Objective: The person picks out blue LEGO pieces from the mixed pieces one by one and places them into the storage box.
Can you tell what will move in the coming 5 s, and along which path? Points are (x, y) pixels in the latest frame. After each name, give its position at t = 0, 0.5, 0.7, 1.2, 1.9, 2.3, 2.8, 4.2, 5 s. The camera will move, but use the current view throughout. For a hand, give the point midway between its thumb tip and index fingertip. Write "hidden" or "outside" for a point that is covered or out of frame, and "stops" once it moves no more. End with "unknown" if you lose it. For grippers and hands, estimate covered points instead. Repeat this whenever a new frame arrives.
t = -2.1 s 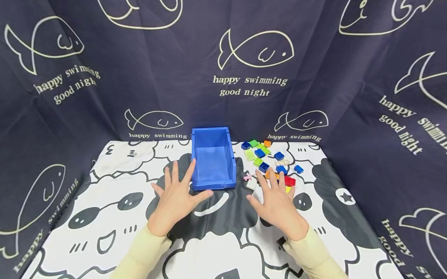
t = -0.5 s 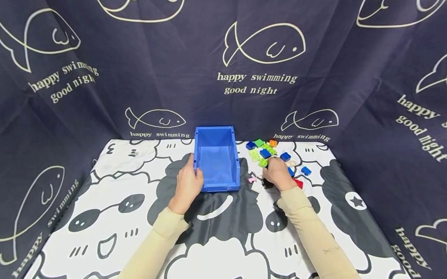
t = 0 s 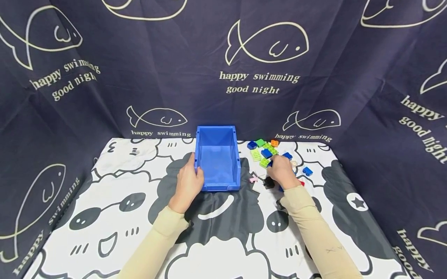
dark blue square LEGO brick: (270, 164) (268, 148) (264, 141) (245, 129) (224, 141) (217, 153) (216, 157) (212, 166) (212, 166)
right hand: (276, 163) (272, 146) (266, 139) (246, 127) (224, 139) (218, 152) (218, 156) (222, 144) (251, 125)

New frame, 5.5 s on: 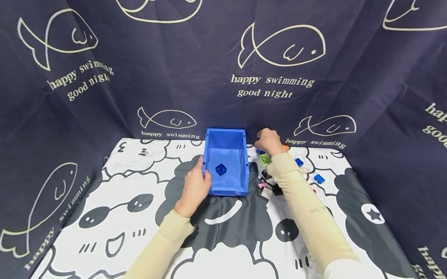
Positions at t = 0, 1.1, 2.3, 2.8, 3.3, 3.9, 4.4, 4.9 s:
dark blue square LEGO brick: (261, 151) hidden (258, 133) (249, 127) (239, 132) (231, 137) (224, 155) (228, 154)
right hand: (262, 141) (261, 151) (261, 133) (251, 128) (239, 132) (231, 137) (229, 143) (229, 145)

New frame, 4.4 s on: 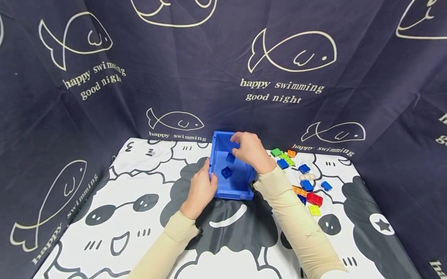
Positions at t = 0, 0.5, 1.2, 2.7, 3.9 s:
dark blue square LEGO brick: (230, 158) (235, 157) (242, 156) stops
right hand: (236, 146) (237, 148) (272, 129) (286, 157) (285, 163)

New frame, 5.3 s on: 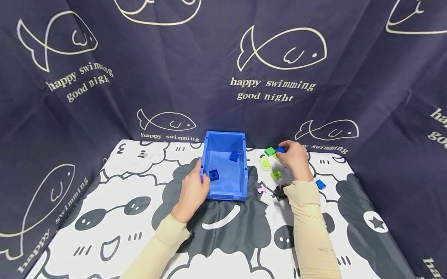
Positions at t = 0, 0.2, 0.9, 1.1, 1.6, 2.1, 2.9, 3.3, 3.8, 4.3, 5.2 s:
blue square LEGO brick: (281, 150) (280, 147) (270, 143) (263, 145) (241, 154) (229, 162) hidden hidden (229, 178) stops
right hand: (284, 149) (284, 146) (272, 141) (264, 143) (241, 152) (229, 161) (227, 164) (227, 163) (240, 155) (275, 142) (302, 149)

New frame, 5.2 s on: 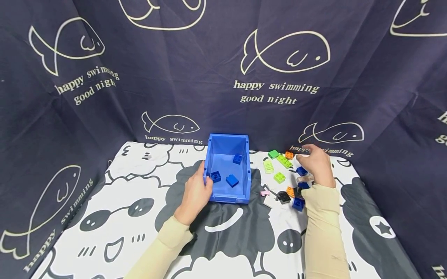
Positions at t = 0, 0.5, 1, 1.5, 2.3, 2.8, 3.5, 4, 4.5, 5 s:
dark blue square LEGO brick: (302, 170) (302, 170) hidden hidden (306, 157) (316, 149) (323, 144) (313, 140) (275, 143) (243, 156)
right hand: (306, 151) (304, 162) (302, 168) (301, 169) (308, 157) (319, 147) (327, 139) (316, 136) (278, 143) (243, 156)

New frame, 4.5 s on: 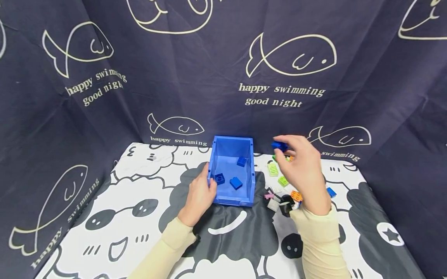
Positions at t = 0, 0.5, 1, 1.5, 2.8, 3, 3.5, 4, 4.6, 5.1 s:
dark blue square LEGO brick: (280, 146) (248, 158) (235, 168) (231, 173) (220, 188) stops
right hand: (283, 146) (248, 158) (235, 169) (232, 173) (231, 174) (233, 173) (264, 165) (306, 174) (313, 185) (311, 190)

